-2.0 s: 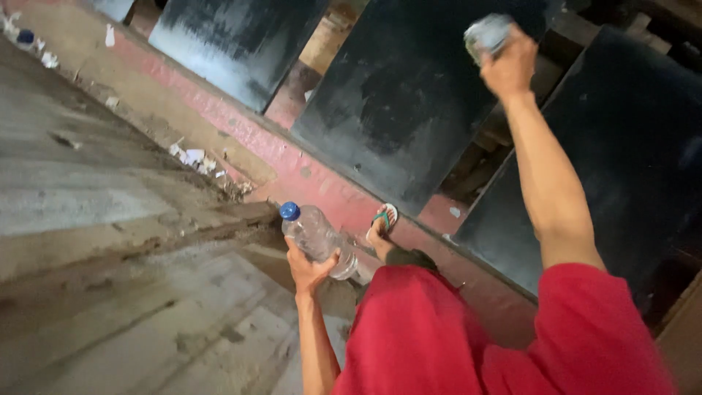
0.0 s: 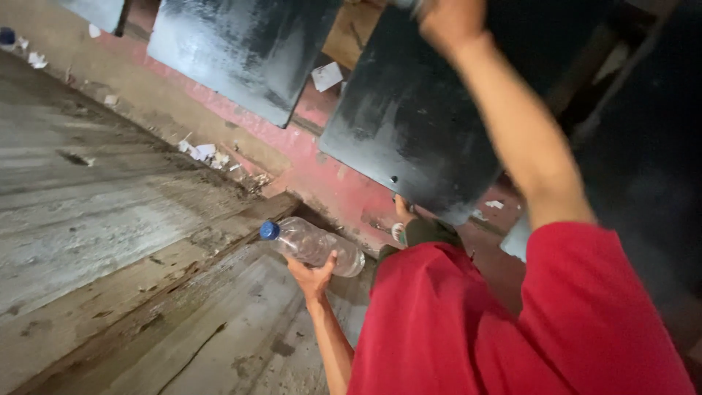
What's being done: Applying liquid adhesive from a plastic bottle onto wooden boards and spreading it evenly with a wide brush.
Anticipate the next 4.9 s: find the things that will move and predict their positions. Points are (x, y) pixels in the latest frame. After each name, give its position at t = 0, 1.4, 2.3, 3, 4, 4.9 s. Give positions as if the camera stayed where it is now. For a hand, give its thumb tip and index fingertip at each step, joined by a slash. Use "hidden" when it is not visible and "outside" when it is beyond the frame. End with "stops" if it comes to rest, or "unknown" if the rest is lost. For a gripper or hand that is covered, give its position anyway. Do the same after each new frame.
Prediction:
clear plastic bottle with blue cap: (314, 246) (404, 288) (525, 354) (600, 300) (585, 302) (575, 332)
wide brush with grey handle: (408, 4) outside (624, 312) outside (693, 297) outside
left hand: (333, 251)/(297, 237) (423, 294)/(385, 274) (546, 357)/(510, 336) (624, 320)/(584, 269) (621, 346)/(561, 285) (606, 356)/(552, 300)
right hand: (416, 33)/(408, 22) outside (632, 337)/(604, 307) outside (674, 296)/(683, 291) (696, 227)/(701, 218)

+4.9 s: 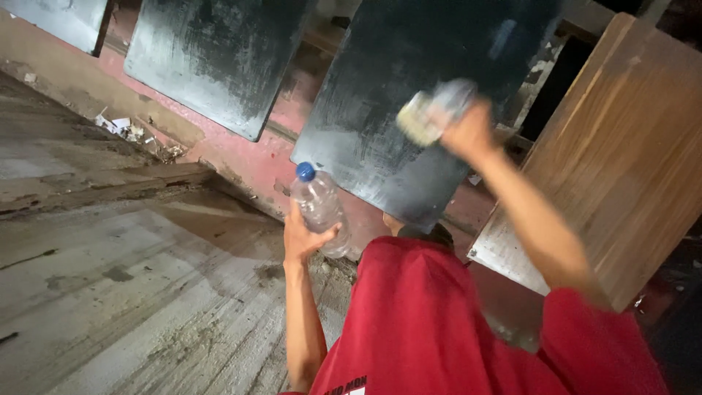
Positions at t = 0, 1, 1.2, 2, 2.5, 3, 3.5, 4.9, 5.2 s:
clear plastic bottle with blue cap: (321, 210) (360, 174) (346, 191) (319, 250) (328, 260) (334, 266) (338, 267) (357, 272) (426, 295)
wide brush with grey handle: (435, 112) (458, 93) (397, 142) (355, 159) (389, 184) (435, 156) (556, 4) (558, 222) (666, 155)
left hand: (340, 227)/(308, 185) (373, 194)/(350, 148) (375, 216)/(343, 167) (336, 255)/(303, 238) (349, 270)/(316, 252) (357, 274)/(321, 257) (355, 272)/(326, 256) (382, 277)/(337, 253) (446, 311)/(415, 273)
right hand: (426, 114)/(434, 106) (458, 98)/(460, 88) (400, 160)/(392, 150) (364, 165)/(353, 154) (387, 192)/(383, 191) (436, 162)/(436, 160) (551, 0)/outside (542, 222)/(551, 220) (667, 147)/(677, 144)

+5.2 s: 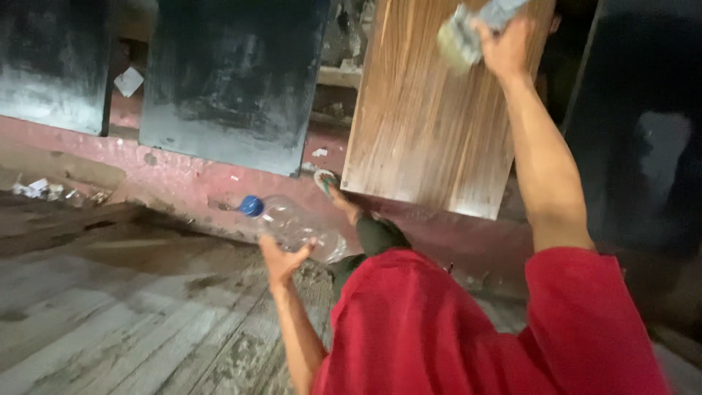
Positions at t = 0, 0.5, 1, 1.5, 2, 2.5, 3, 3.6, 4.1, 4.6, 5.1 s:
clear plastic bottle with blue cap: (295, 228) (379, 224) (433, 199) (492, 145) (458, 178) (423, 229) (371, 241) (353, 235) (344, 232) (381, 221) (602, 223)
wide brush with grey handle: (478, 27) (464, 117) (495, 158) (621, 139) (601, 120) (412, 144) (458, 134) (454, 167) (410, 79) (615, 138) outside
left hand: (317, 237)/(282, 211) (404, 241)/(363, 192) (451, 204)/(406, 172) (521, 130)/(467, 113) (490, 179)/(434, 149) (441, 237)/(389, 215) (391, 252)/(353, 234) (372, 240)/(339, 219) (361, 238)/(349, 241) (398, 237)/(374, 206) (625, 236)/(599, 173)
right hand: (473, 18)/(484, 14) (451, 127)/(471, 93) (497, 186)/(500, 149) (604, 142)/(617, 135) (579, 121)/(592, 120) (428, 157)/(413, 133) (458, 148)/(456, 142) (453, 183)/(455, 174) (405, 96)/(402, 77) (609, 132)/(604, 145) outside

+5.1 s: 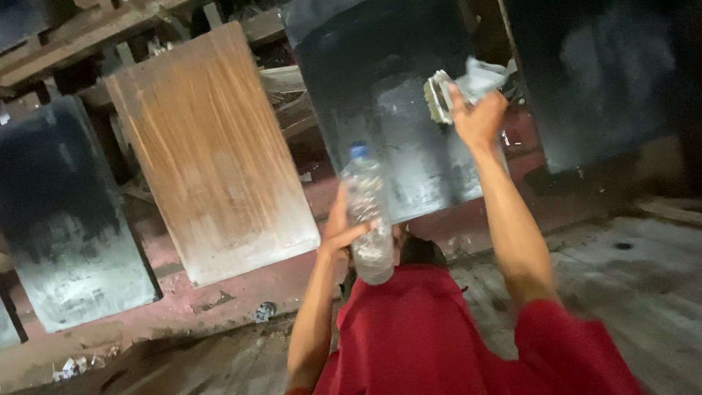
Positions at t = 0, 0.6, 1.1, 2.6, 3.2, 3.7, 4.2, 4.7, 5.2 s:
clear plastic bottle with blue cap: (367, 216) (413, 172) (428, 186) (334, 248) (336, 249) (364, 262) (437, 272) (498, 275) (550, 232)
wide brush with grey handle: (461, 91) (540, 138) (529, 145) (410, 132) (398, 179) (405, 127) (458, 103) (487, 140) (633, 20)
left hand: (383, 221)/(350, 175) (429, 152)/(397, 138) (442, 180)/(411, 156) (339, 271)/(320, 227) (346, 267)/(325, 228) (384, 264)/(328, 264) (464, 272)/(419, 266) (522, 269)/(472, 288) (578, 244)/(527, 232)
right hand: (450, 87)/(463, 85) (531, 137)/(555, 126) (518, 146)/(542, 133) (411, 144)/(419, 133) (398, 188)/(398, 180) (404, 138)/(395, 142) (460, 112)/(463, 106) (486, 148)/(486, 146) (629, 20)/(646, 5)

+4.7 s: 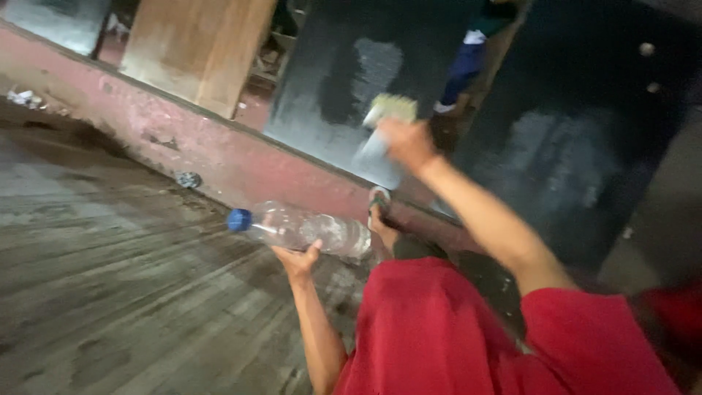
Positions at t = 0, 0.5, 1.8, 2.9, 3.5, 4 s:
clear plastic bottle with blue cap: (303, 229) (378, 244) (539, 215) (496, 270) (450, 258) (445, 251)
wide brush with grey handle: (384, 126) (577, 143) outside (575, 116) (605, 170) (653, 145)
left hand: (323, 240)/(276, 220) (388, 269)/(363, 231) (566, 203)/(510, 183) (513, 283)/(479, 242) (458, 274)/(424, 242) (456, 265)/(424, 231)
right hand: (381, 135)/(378, 128) (574, 140)/(594, 139) outside (587, 126)/(584, 112) (593, 177)/(603, 171) (656, 151)/(659, 143)

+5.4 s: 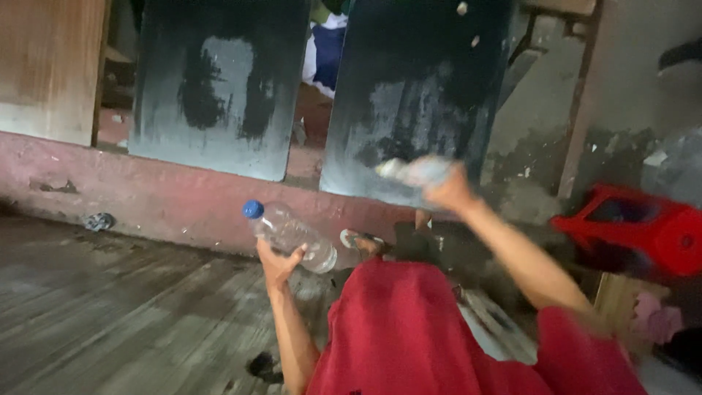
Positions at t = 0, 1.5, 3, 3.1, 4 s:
clear plastic bottle with blue cap: (293, 236) (86, 183) outside outside outside
wide brush with grey handle: (414, 171) hidden hidden outside outside
left hand: (304, 250)/(271, 221) (96, 192)/(80, 169) outside outside outside

